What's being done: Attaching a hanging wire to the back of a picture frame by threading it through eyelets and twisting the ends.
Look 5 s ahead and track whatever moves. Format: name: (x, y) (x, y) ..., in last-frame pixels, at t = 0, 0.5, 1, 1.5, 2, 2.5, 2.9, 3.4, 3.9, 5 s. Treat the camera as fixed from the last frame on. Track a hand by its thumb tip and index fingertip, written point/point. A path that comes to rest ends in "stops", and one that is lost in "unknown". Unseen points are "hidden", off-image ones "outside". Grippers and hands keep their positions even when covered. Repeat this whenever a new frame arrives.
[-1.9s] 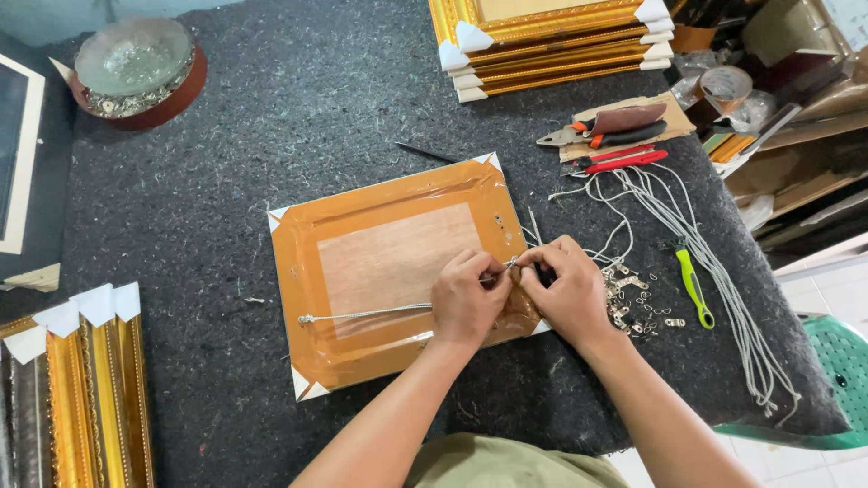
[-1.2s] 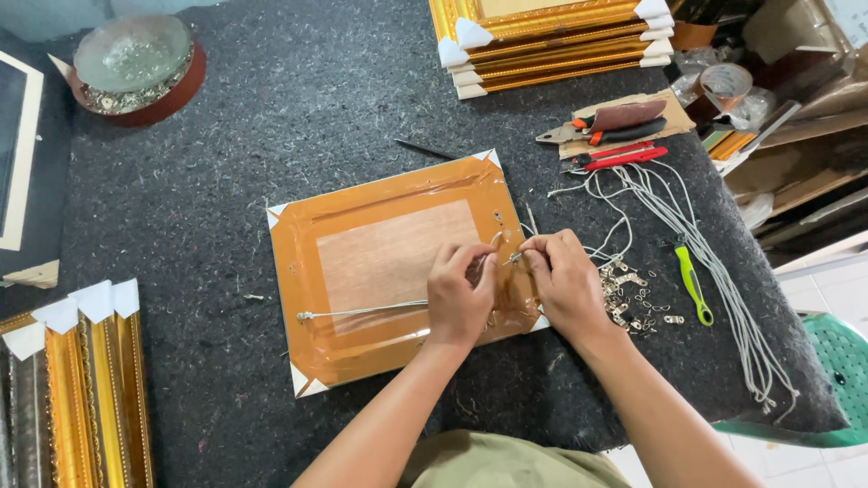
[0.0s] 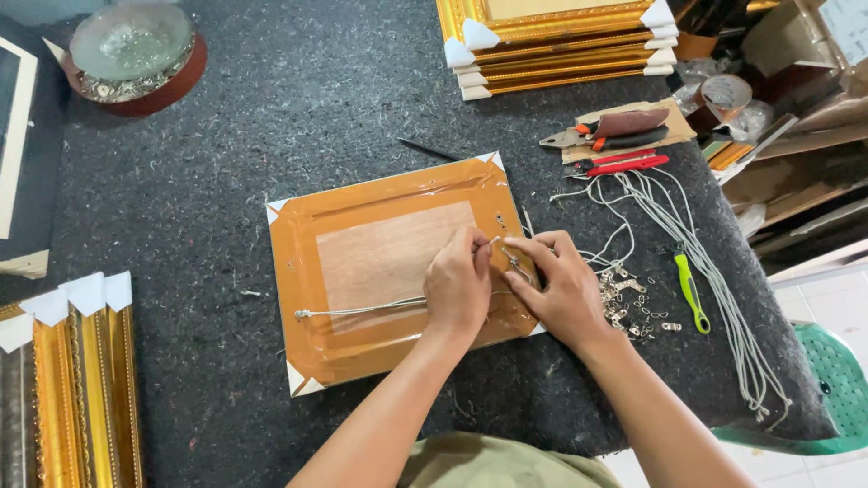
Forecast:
left hand: (488, 250)/(484, 247) (493, 261)/(500, 249) (507, 268)/(506, 263) (515, 274)/(513, 272) (507, 274)/(497, 272) (507, 273)/(495, 273) (510, 273)/(498, 270) (514, 268)/(510, 266) (501, 267)/(494, 266) (511, 271)/(494, 273)
right hand: (508, 275)/(509, 242) (520, 264)/(524, 261) (516, 267)/(517, 257) (527, 258)/(541, 283) (519, 264)/(529, 268) (522, 268)/(530, 271) (524, 266)/(524, 248) (527, 254)/(527, 263) (514, 270)/(511, 253) (520, 267)/(529, 270)

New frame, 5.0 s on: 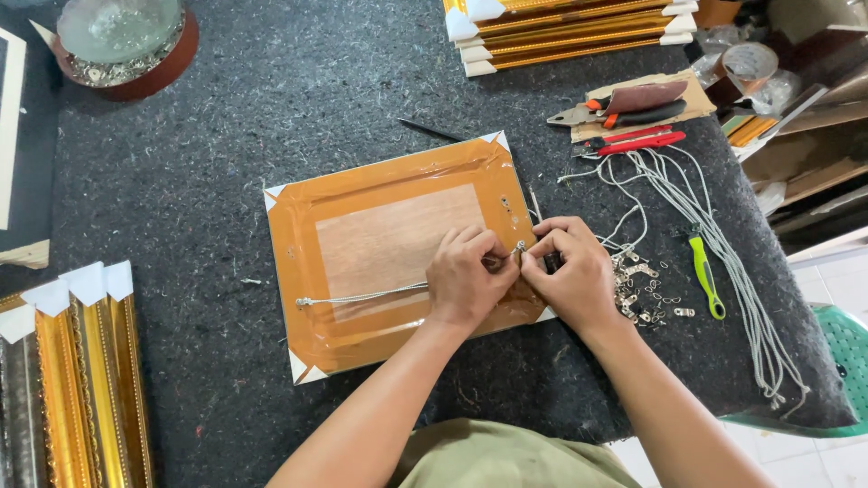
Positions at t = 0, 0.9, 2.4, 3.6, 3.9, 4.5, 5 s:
grey-white hanging cord: (412, 287) (412, 288) (412, 286) (443, 269) (451, 275) (447, 289) (432, 315)
left hand: (516, 259)/(498, 260) (512, 254)/(503, 254) (521, 259)/(509, 245) (484, 293)/(469, 249) (452, 321)/(436, 271) (469, 367)/(436, 286) (445, 387)/(425, 319)
right hand: (526, 254)/(535, 257) (525, 255)/(534, 256) (547, 232)/(541, 236) (633, 210)/(639, 198) (598, 245)/(585, 247) (526, 290)/(538, 291) (470, 333)/(484, 322)

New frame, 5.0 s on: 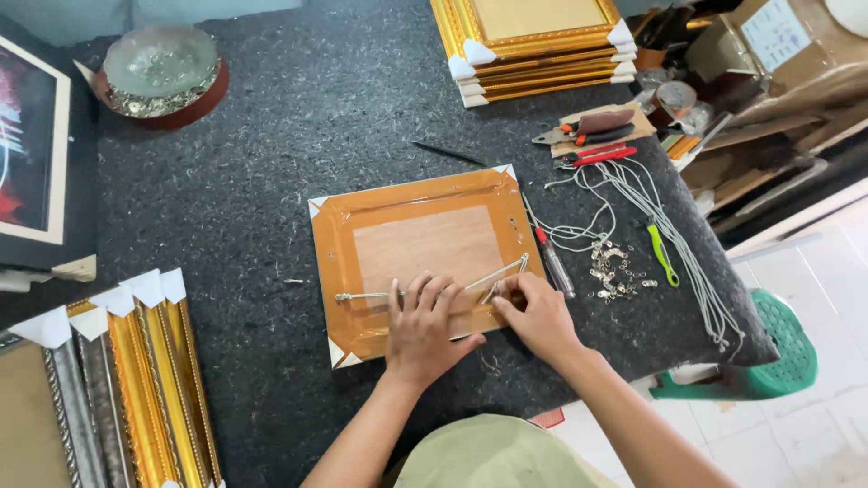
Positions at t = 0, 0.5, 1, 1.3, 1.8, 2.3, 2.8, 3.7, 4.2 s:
grey-white hanging cord: (462, 289) (462, 307) (471, 308) (481, 296) (470, 292) (464, 292) (463, 292) (441, 298) (434, 298)
left hand: (478, 344)/(461, 288) (464, 351)/(462, 309) (472, 356)/(469, 312) (489, 335)/(477, 300) (484, 321)/(474, 291) (481, 293)/(483, 292) (474, 296)/(474, 288) (502, 270)/(486, 258) (500, 271)/(493, 258)
right hand: (492, 302)/(501, 293) (518, 291)/(520, 268) (553, 284)/(541, 272) (542, 262)/(545, 250) (508, 297)/(504, 286) (495, 276)/(500, 257) (491, 287)/(481, 264) (528, 293)/(517, 256) (510, 281)/(509, 263)

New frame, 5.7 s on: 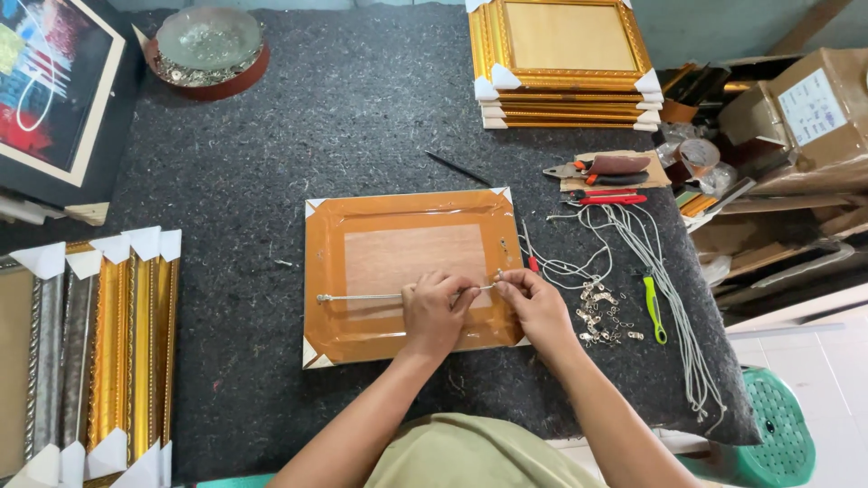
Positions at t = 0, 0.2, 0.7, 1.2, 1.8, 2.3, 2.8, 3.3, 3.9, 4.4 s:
grey-white hanging cord: (407, 294) (408, 292) (412, 296) (428, 294) (441, 292) (444, 292) (417, 294) (410, 294) stops
left hand: (477, 291)/(475, 291) (475, 288)/(470, 290) (466, 293)/(467, 291) (473, 295)/(469, 291) (469, 295)/(454, 305) (471, 291)/(455, 302) (466, 301)/(471, 298) (476, 305)/(473, 295) (483, 286)/(472, 268) (480, 284)/(473, 276)
right hand: (500, 284)/(498, 278) (509, 280)/(507, 278) (489, 295)/(494, 278) (508, 284)/(507, 268) (557, 265)/(558, 262) (553, 266)/(552, 262) (486, 292)/(482, 286) (487, 299)/(480, 290) (493, 316)/(493, 275) (487, 293)/(500, 264)

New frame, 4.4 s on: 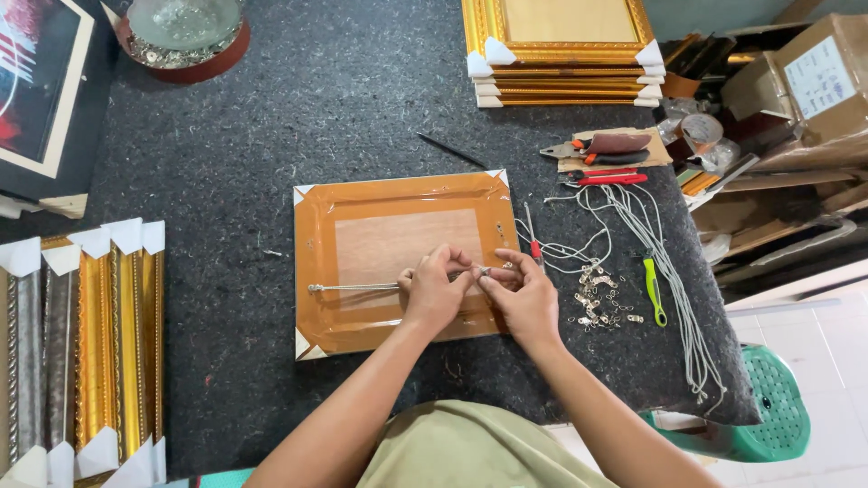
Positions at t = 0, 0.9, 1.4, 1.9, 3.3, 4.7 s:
left hand: (474, 272)/(467, 264) (479, 283)/(481, 274) (482, 284)/(481, 274) (476, 277)/(473, 255) (479, 280)/(479, 274) (472, 284)/(474, 275)
right hand: (481, 281)/(495, 251) (501, 283)/(502, 252) (477, 282)/(482, 272) (492, 271)/(492, 268) (488, 279)/(486, 270) (498, 273)/(499, 269)

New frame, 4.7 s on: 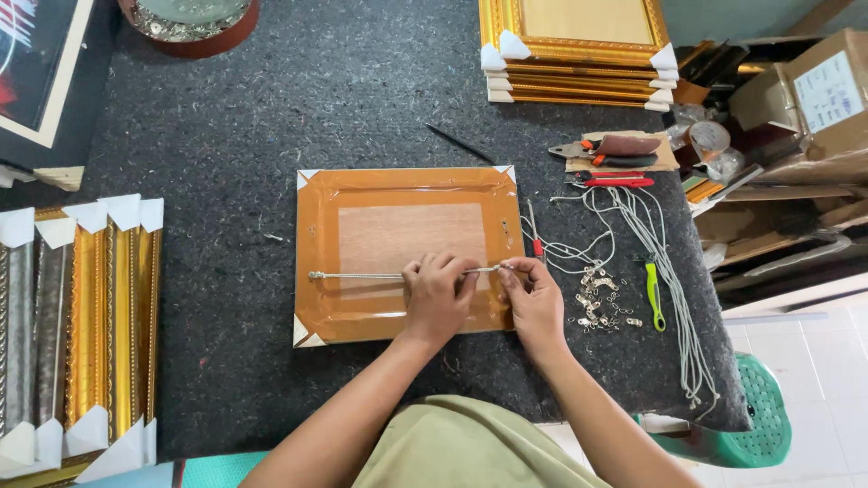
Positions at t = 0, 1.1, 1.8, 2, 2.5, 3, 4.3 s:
right hand: (503, 269)/(504, 266) (480, 282)/(474, 273) (479, 285)/(482, 253) (482, 287)/(488, 257) (487, 284)/(492, 269) (488, 283)/(493, 266) (506, 275)/(512, 260)

